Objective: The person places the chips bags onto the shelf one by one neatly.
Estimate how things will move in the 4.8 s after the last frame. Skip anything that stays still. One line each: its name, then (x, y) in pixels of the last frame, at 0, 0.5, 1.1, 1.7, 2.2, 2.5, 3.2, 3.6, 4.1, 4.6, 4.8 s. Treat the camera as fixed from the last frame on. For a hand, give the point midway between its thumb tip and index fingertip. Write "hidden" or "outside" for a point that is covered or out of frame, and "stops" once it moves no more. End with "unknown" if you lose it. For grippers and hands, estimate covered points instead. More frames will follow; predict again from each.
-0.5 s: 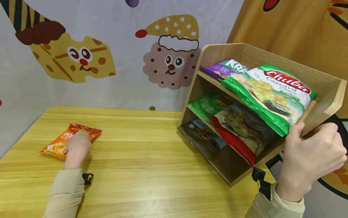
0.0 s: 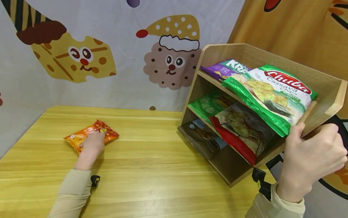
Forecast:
orange corn chips bag: (91, 138) (119, 139) (137, 144) (143, 150) (143, 154) (147, 157) (168, 162) (182, 161) (200, 162) (218, 161) (223, 161)
left hand: (103, 139) (121, 145) (139, 147) (141, 142) (139, 146) (145, 147) (161, 151) (175, 153) (193, 153) (212, 152) (216, 151)

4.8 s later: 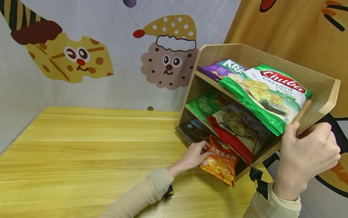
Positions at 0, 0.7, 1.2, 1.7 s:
left hand: (214, 151) (208, 162) (213, 161) unknown

